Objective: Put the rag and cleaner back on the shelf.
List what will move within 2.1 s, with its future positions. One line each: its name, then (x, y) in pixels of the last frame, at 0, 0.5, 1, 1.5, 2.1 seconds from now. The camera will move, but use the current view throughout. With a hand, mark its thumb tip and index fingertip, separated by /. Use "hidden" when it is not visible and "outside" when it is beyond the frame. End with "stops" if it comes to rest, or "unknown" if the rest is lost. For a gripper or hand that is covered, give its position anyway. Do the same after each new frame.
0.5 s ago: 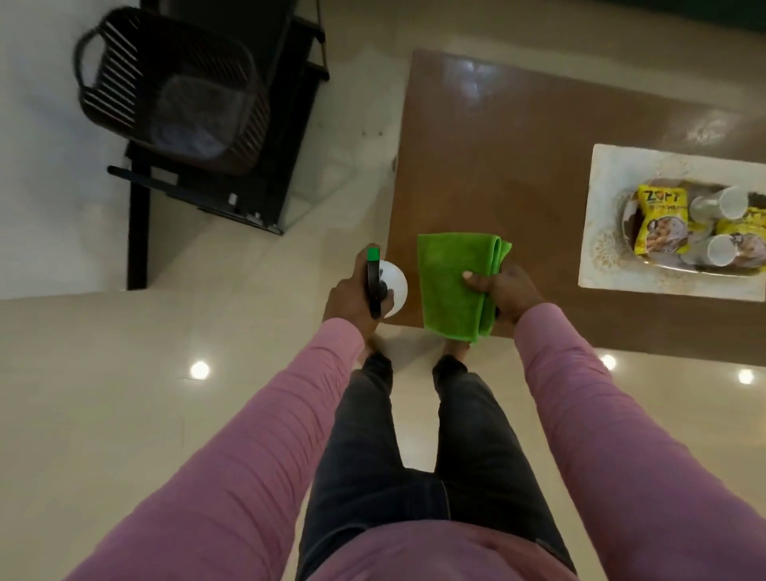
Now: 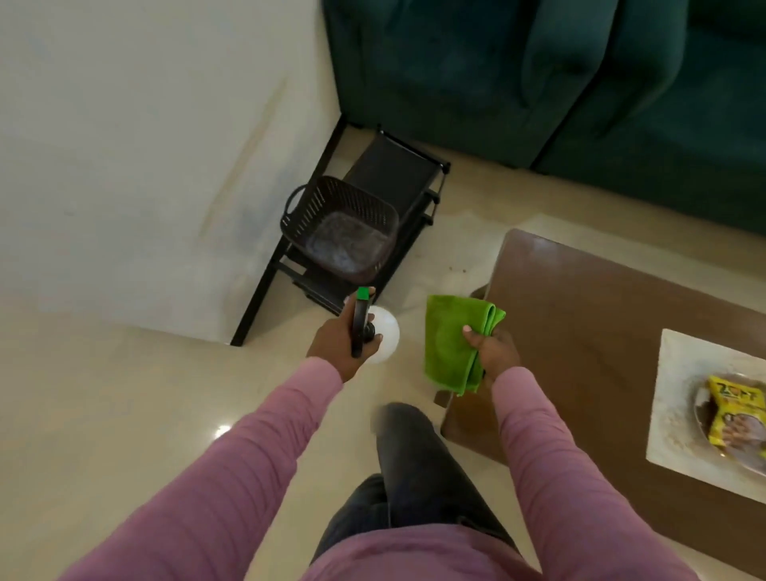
white spray bottle with black and green nozzle: (371, 329) (328, 229) (319, 188) (317, 207) (318, 212)
folded green rag: (458, 343) (421, 276) (372, 225) (350, 227) (354, 238)
left hand: (380, 339)/(364, 293) (333, 235)/(323, 194) (321, 193)/(320, 161) (318, 212)/(322, 187) (317, 219)/(320, 186)
right hand: (460, 331)/(464, 331) (424, 257)/(434, 260) (376, 213)/(382, 216) (352, 216)/(355, 219) (370, 240)/(378, 240)

